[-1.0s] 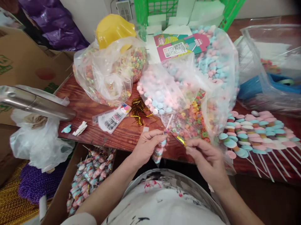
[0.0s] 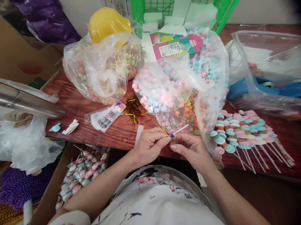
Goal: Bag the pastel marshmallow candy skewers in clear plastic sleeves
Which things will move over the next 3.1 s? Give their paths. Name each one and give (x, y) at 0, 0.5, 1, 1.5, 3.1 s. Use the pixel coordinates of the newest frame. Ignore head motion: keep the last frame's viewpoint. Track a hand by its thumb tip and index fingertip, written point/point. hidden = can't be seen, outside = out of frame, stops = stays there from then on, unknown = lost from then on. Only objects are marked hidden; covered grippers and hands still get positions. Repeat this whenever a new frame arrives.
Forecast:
sleeved marshmallow skewer: (166, 140) (163, 166) (152, 163) (162, 122) hidden
gold twist tie: (166, 133) (181, 150) hidden hidden hidden
left hand: (172, 139)/(172, 149) (190, 164)/(181, 169) (182, 187)/(169, 178) (175, 123)/(180, 127) (118, 113)/(116, 117)
right hand: (171, 145)/(171, 143) (189, 161)/(189, 167) (181, 178)/(176, 178) (166, 136)/(168, 143) (244, 154)/(239, 147)

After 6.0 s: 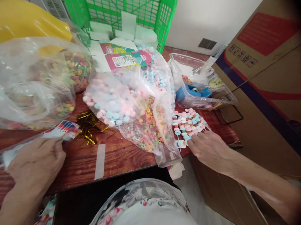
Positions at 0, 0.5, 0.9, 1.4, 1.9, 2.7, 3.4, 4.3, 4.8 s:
pastel marshmallow skewer: (182, 144) (174, 147) (166, 150) (153, 155) (152, 161) (155, 151) (145, 155) (151, 156) (145, 158)
clear printed plastic sleeve: hidden (119, 155) (119, 154) (108, 159) (108, 159) (118, 154) (116, 158) stops

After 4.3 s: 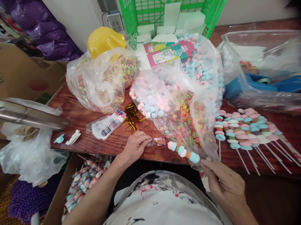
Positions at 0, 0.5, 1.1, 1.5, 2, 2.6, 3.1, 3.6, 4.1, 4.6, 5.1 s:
pastel marshmallow skewer: (183, 152) (176, 151) (180, 149) (182, 150) (180, 153) (188, 150) (156, 160) (155, 155) (190, 155) (181, 155) (179, 156)
clear printed plastic sleeve: (151, 142) (150, 143) (152, 145) (153, 144) (154, 146) (156, 148) (159, 145) (153, 146) (155, 148) (153, 149) (152, 148)
left hand: (151, 140)/(153, 142) (152, 140)/(153, 143) (152, 142)/(154, 144) (153, 141)/(154, 144) (154, 142)/(156, 146) (155, 144)/(156, 148) (158, 143)/(158, 149) (153, 145)/(155, 151) stops
right hand: (207, 166)/(202, 162) (199, 164)/(192, 161) (205, 161)/(198, 159) (206, 166)/(199, 162) (205, 171)/(196, 164) (211, 168)/(205, 163) (179, 160)/(174, 150) (178, 157)/(171, 155) (211, 169)/(207, 165) (205, 167)/(200, 164) (203, 168)/(196, 165)

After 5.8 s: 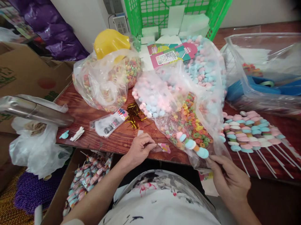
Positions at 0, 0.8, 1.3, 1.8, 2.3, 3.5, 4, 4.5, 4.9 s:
pastel marshmallow skewer: (191, 144) (166, 125) (186, 133) (190, 143) (191, 150) (171, 151) (165, 148) (169, 153) (170, 152)
clear printed plastic sleeve: (157, 148) (160, 142) (153, 142) (157, 146) (156, 144) (157, 146) (157, 148) (159, 155) (162, 151)
left hand: (156, 144)/(156, 148) (157, 142)/(161, 143) (151, 140)/(151, 145) (156, 149)/(156, 146) (154, 143)/(154, 148) (158, 155)/(161, 141) (163, 152)/(163, 147) (170, 173)/(162, 161) (172, 169)/(171, 153)
right hand: (209, 161)/(207, 158) (175, 142)/(171, 146) (193, 153)/(190, 152) (199, 162)/(197, 160) (205, 167)/(203, 165) (195, 161)/(188, 158) (191, 155)/(182, 154) (199, 153)/(189, 153) (199, 153)/(190, 155)

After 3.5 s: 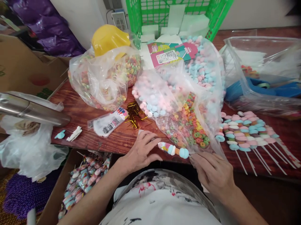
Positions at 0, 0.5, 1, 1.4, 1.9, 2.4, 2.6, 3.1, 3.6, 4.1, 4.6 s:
pastel marshmallow skewer: (173, 150) (167, 148) (171, 153) (173, 151) (167, 148) (164, 148) (166, 143) (165, 144) (163, 148) (163, 140) (160, 148)
clear printed plastic sleeve: (159, 146) (159, 147) (161, 154) (164, 151) (160, 148) (161, 148) (161, 144) (158, 146) (161, 148) (161, 140) (158, 148)
left hand: (160, 154)/(162, 141) (165, 152)/(164, 146) (173, 173)/(164, 161) (175, 168)/(173, 152) (164, 155)/(162, 149) (165, 153)/(169, 147) (167, 153)/(174, 134) (166, 164)/(161, 154) (170, 160)/(167, 153) (153, 142)/(159, 138) (166, 159)/(164, 151)
right hand: (197, 160)/(190, 158) (194, 154)/(184, 153) (202, 152)/(192, 152) (202, 152)/(193, 154) (192, 151)/(184, 151) (190, 148)/(182, 150) (192, 145)/(184, 147) (188, 143)/(181, 141) (184, 147)/(180, 153) (184, 141)/(182, 148) (185, 145)/(178, 147)

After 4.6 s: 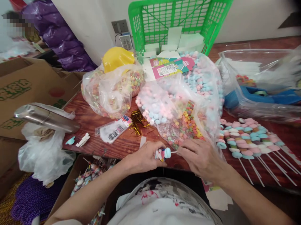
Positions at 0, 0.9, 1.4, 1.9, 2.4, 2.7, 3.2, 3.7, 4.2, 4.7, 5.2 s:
pastel marshmallow skewer: (160, 154) (163, 151) (158, 146) (158, 158) (157, 163) (145, 173) (147, 156) (133, 159) (117, 165) (129, 155) (150, 159)
clear printed plastic sleeve: (159, 154) (163, 151) (158, 146) (158, 160) (156, 165) (144, 175) (147, 156) (133, 159) (116, 166) (129, 156) (150, 160)
gold twist tie: hidden hidden hidden hidden hidden hidden hidden hidden (148, 128) (154, 129) (163, 140)
left hand: (167, 166)/(165, 157) (175, 159)/(175, 155) (165, 142)/(166, 145) (160, 147)/(168, 147) (163, 149)/(163, 157) (159, 152)/(160, 160) (147, 156)/(147, 162) (130, 159)/(132, 167) (124, 148)/(127, 154) (137, 139)/(139, 143) (157, 142)/(161, 145)
right hand: (184, 151)/(178, 154) (178, 147)/(176, 148) (175, 140)/(179, 127) (167, 146)/(163, 146) (166, 149)/(159, 150) (169, 154)/(154, 152) (153, 150)/(150, 155) (141, 150)/(139, 156) (152, 130)/(152, 134) (158, 129)/(158, 132) (168, 149)/(167, 151)

